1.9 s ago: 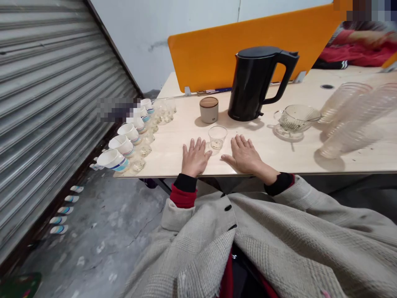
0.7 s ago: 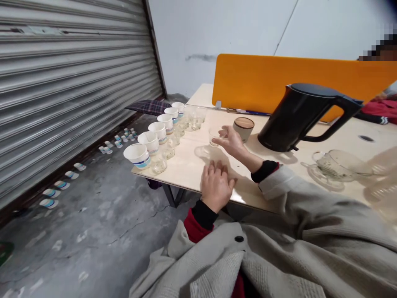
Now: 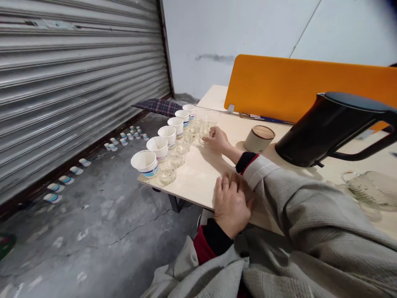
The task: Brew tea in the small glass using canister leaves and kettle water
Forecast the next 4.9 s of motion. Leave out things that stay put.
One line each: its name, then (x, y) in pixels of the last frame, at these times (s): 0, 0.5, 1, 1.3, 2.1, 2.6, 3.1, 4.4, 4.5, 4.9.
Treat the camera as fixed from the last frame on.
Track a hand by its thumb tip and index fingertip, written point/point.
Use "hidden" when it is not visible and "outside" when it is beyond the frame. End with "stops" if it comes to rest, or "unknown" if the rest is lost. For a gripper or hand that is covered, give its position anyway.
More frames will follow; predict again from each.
clear plastic cup: hidden hidden hidden hidden hidden hidden outside outside outside (350, 228)
left hand: (249, 198)/(242, 177) (253, 198)/(242, 180) (251, 195)/(241, 179) (249, 194)/(240, 179) (266, 194)/(269, 190) (291, 191)/(291, 183) (363, 210)/(357, 200) (363, 208)/(366, 197) (392, 217)/outside (366, 229)/(366, 236)
right hand: (203, 138)/(211, 134) (225, 144)/(225, 139) (254, 178)/(251, 179) (268, 177)/(262, 178) (321, 207)/(312, 204) (370, 227)/(356, 220) unknown

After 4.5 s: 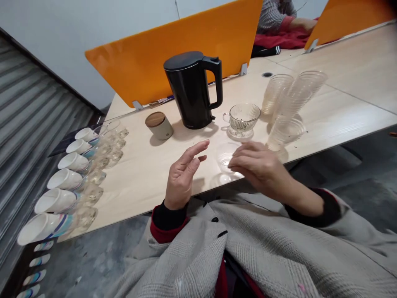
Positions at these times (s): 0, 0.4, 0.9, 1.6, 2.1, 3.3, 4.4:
clear plastic cup: (228, 164) (209, 171) (207, 179) (188, 179) (169, 162) (153, 161) (159, 166)
left hand: (202, 157)/(206, 145) (212, 166)/(211, 172) (207, 175)/(208, 179) (157, 180)/(155, 175) (137, 180)/(141, 173) (154, 158)/(146, 151) (147, 159)/(151, 153)
right hand: (233, 165)/(231, 171) (211, 177)/(212, 184) (209, 186)/(210, 192) (196, 187)/(192, 194) (173, 166)/(174, 171) (159, 165)/(158, 168) (165, 149)/(168, 150)

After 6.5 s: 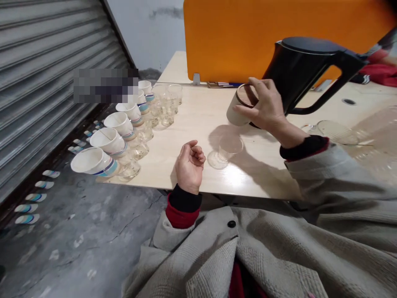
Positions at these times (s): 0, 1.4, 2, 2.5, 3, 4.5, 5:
grey tea canister: (241, 108) (259, 176) (251, 178) (252, 178) (254, 180) (253, 177) (251, 177)
round wooden lid: (247, 94) (297, 158) (292, 167) stops
long gold spoon: (341, 143) (341, 143) (341, 143) (338, 140) (324, 182) (292, 161) (269, 147)
left hand: (189, 140)/(195, 143) (275, 192)/(253, 155) (264, 193)/(242, 158) (265, 196)/(243, 159) (267, 199)/(245, 160) (265, 196)/(242, 158) (264, 194)/(241, 157)
right hand: (234, 107)/(247, 80) (280, 163)/(274, 136) (304, 160)/(317, 148) (359, 137)/(351, 138) (347, 195)/(334, 194) (320, 154)/(312, 160) (290, 140)/(281, 146)

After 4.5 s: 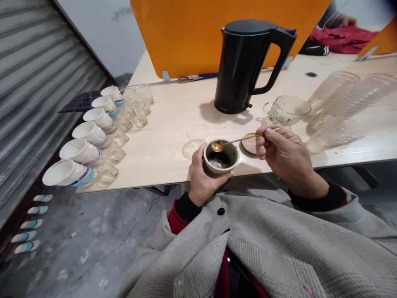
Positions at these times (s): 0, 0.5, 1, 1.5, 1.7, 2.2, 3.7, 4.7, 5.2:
grey tea canister: (221, 160) (220, 160) (220, 160) (223, 161) (227, 162) (228, 162) (205, 106) (190, 109) (190, 109)
round wooden lid: (251, 144) (251, 144) (251, 144) (251, 144) (251, 144) (255, 138) (206, 92) (188, 97) (188, 97)
long gold spoon: (245, 138) (214, 129) (316, 94) (300, 113) (296, 114) (296, 114) hidden hidden hidden
left hand: (232, 174)/(207, 145) (232, 173)/(206, 144) (230, 173)/(206, 144) (234, 175)/(209, 145) (238, 177)/(213, 146) (239, 177)/(214, 146) (184, 153)/(180, 145) (186, 154)/(182, 146) (190, 153)/(184, 142)
right hand: (262, 127)/(259, 134) (228, 119)/(227, 126) (331, 93)/(328, 95) (300, 117)/(313, 102) (283, 133)/(298, 114) (245, 144)/(246, 125) (198, 106)/(198, 84) (254, 54)/(284, 15) (269, 41)/(274, 56)

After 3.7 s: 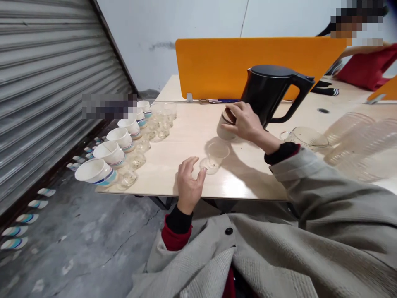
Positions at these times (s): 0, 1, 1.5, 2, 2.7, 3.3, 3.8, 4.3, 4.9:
grey tea canister: (227, 127) (211, 127) stops
round wooden lid: (230, 115) (212, 117) stops
black electric kettle: (262, 97) (262, 97) (261, 102) (270, 115) (303, 158) (287, 158) (285, 156) stops
left hand: (204, 167)/(200, 159) (205, 168)/(202, 160) (208, 168)/(203, 157) (205, 167)/(202, 158) (260, 189)/(246, 159) (272, 183)/(260, 164) (267, 178)/(259, 163) stops
right hand: (221, 126)/(222, 108) (279, 91)/(307, 66) (289, 81)/(293, 93) unknown

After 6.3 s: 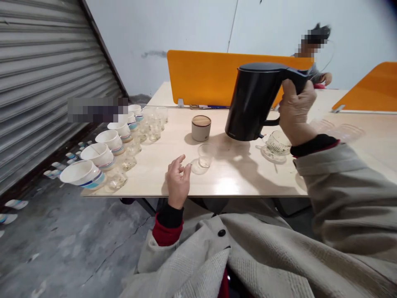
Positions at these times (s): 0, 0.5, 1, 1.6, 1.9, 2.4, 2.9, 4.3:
left hand: (189, 163)/(185, 156) (189, 164)/(188, 158) (189, 164)/(186, 157) (200, 167)/(198, 152) (199, 168)/(197, 153) (189, 164)/(186, 152) (194, 164)/(190, 154) (194, 164)/(190, 154)

